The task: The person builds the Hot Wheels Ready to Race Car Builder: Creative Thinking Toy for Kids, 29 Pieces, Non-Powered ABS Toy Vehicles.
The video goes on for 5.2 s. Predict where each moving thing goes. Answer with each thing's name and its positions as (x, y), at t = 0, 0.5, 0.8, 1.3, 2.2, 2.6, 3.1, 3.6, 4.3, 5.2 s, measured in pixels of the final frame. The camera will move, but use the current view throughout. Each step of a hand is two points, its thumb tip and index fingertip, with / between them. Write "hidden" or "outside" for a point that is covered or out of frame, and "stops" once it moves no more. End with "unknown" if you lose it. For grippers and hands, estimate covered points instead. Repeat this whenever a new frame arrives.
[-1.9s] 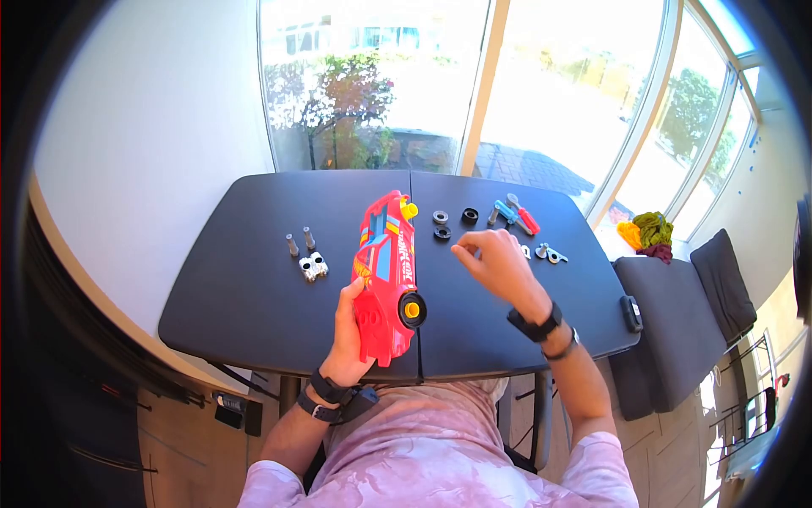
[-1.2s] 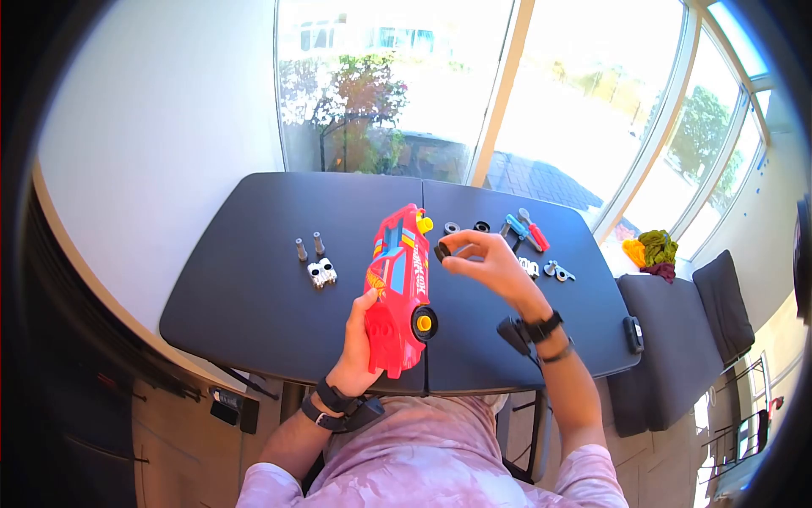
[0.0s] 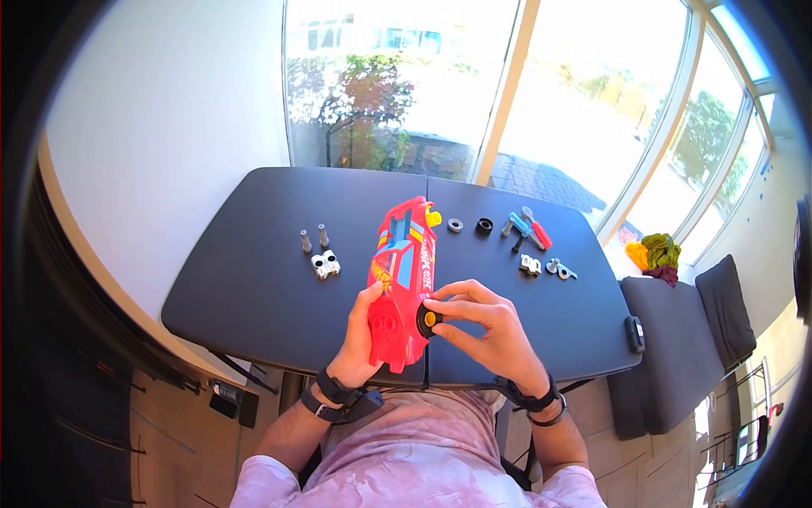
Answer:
black toy screw: (516, 245) (516, 245) hidden hidden (434, 311) stops
right hand: (441, 332)/(429, 302) (464, 335)/(455, 324) (510, 252)/(502, 246) (513, 232)/(505, 225) (436, 324)/(444, 307) (449, 329)/(440, 313) (458, 328)/(445, 311) (465, 328)/(447, 303) (446, 331)/(439, 313) (481, 325)/(465, 324)

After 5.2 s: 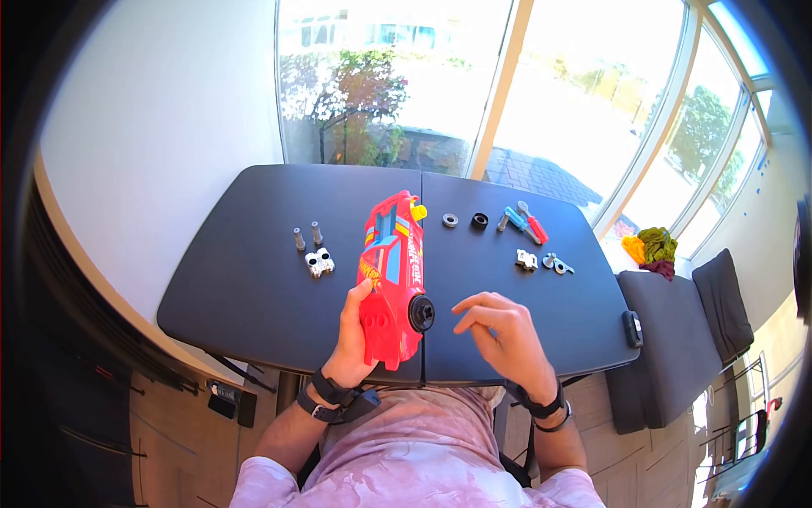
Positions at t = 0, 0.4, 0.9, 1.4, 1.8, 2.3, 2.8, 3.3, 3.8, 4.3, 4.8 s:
red toy car body: (391, 278) (392, 278) (394, 277) (402, 284) stops
black wheel rim: (422, 312) (423, 314) (425, 315) (430, 330) stops
black toy screw: (428, 312) (427, 314) (430, 315) (435, 330) stops
black toy tire: (478, 221) (478, 223) (471, 231) (447, 220) stops
left hand: (364, 276)/(397, 276) (366, 277)/(398, 276) (367, 277)/(401, 279) (376, 286)/(407, 286) stops
right hand: (476, 321)/(460, 321) (485, 233)/(482, 212) (474, 237)/(479, 230) (447, 234)/(451, 206) (474, 203)/(476, 218) (458, 225)/(449, 217) (461, 236)/(455, 201) (456, 242)/(445, 208) (461, 236)/(451, 208) (456, 231)/(456, 218) (513, 207)/(508, 196)

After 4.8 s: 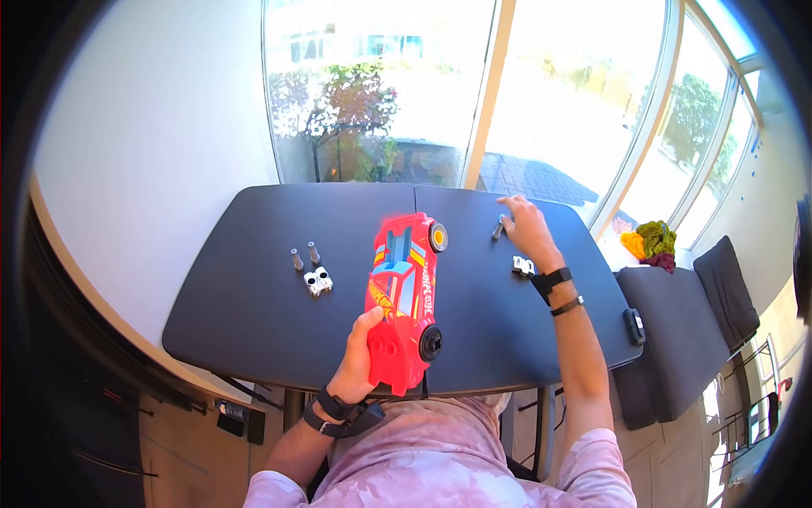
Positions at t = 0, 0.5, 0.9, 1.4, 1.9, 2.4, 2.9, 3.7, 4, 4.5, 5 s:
gray toy screw: (497, 230) (483, 225) (461, 219) (448, 233) stops
right hand: (506, 215)/(502, 205) (486, 222)/(480, 220) (471, 219)/(468, 201) (455, 244)/(463, 237) (460, 233)/(459, 228) (459, 238)/(461, 231) (462, 240)/(461, 229) (455, 250)/(458, 236) (455, 251)/(458, 235) (464, 238)/(459, 230) (463, 290)/(447, 300)

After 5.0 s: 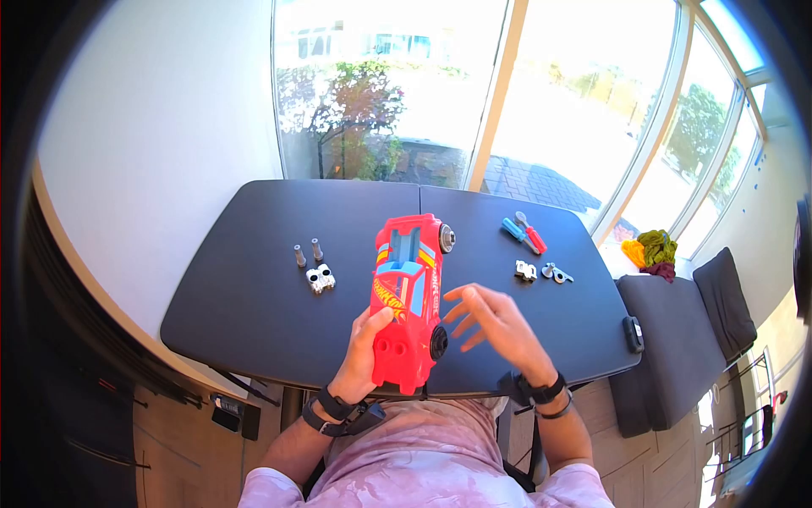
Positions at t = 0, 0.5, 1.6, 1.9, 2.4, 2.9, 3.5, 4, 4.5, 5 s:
red toy car body: (406, 301) (438, 304) stops
chrome toy engine block: (320, 278) (320, 278) (426, 340) (444, 347) stops
gray toy screw: (299, 255) (299, 255) (299, 255) (299, 255) (299, 255) (297, 248) (286, 272) (413, 350) (438, 359) (435, 352)
left hand: (384, 309)/(405, 299) (407, 312)/(408, 291) (414, 349)/(408, 337) (441, 360)/(436, 347) (428, 340)/(415, 317) (307, 252)/(308, 229) (306, 281)/(301, 275) (412, 360)/(427, 334) (448, 372)/(457, 353) (440, 365)/(447, 340)
right hand: (465, 291)/(448, 300) (475, 312)/(447, 307) stops

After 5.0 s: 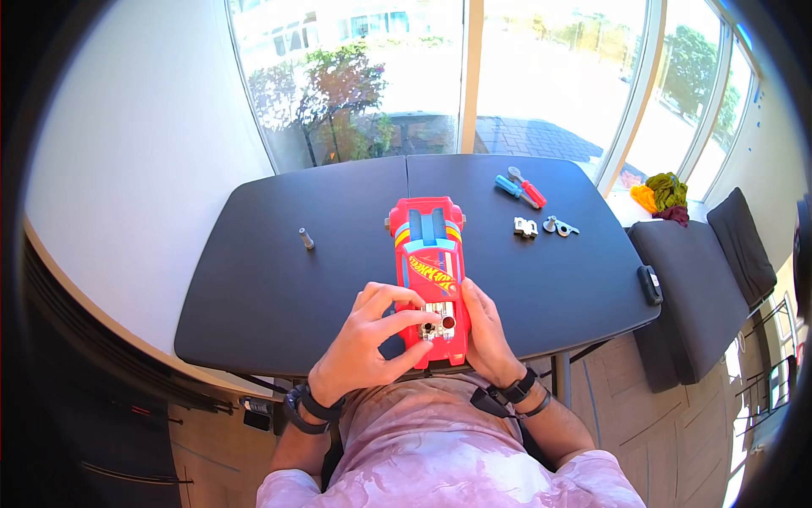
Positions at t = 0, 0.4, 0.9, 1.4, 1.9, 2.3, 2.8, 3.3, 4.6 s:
gray toy screw: (306, 239) (306, 239) (306, 239) (306, 239) (306, 239) (306, 239) (306, 239) (306, 239) (381, 300)
left hand: (433, 342)/(435, 315) (438, 346)/(435, 320) (441, 347)/(439, 308) (434, 345)/(427, 315) (434, 341)/(431, 316) (444, 343)/(439, 315) (435, 336)/(430, 311) (430, 339)/(431, 317) (379, 307)/(380, 287)

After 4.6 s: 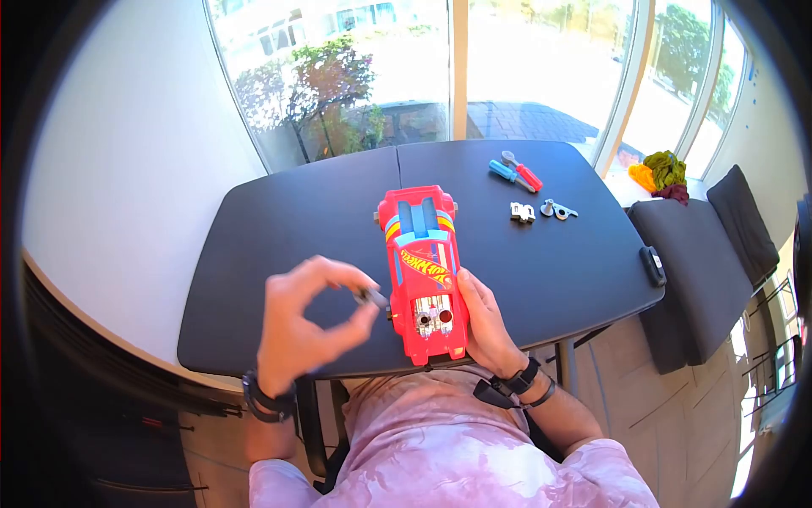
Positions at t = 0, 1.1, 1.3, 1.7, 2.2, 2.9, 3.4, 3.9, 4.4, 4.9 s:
gray toy screw: (370, 298) (443, 324) stops
left hand: (369, 305)/(368, 286) (452, 336)/(458, 297) (444, 339)/(452, 311) (448, 336)/(454, 311) (446, 335)/(447, 309) (445, 335)/(453, 291) (447, 330)/(445, 278) (447, 333)/(449, 292) (448, 333)/(451, 294) (383, 276)/(371, 250)

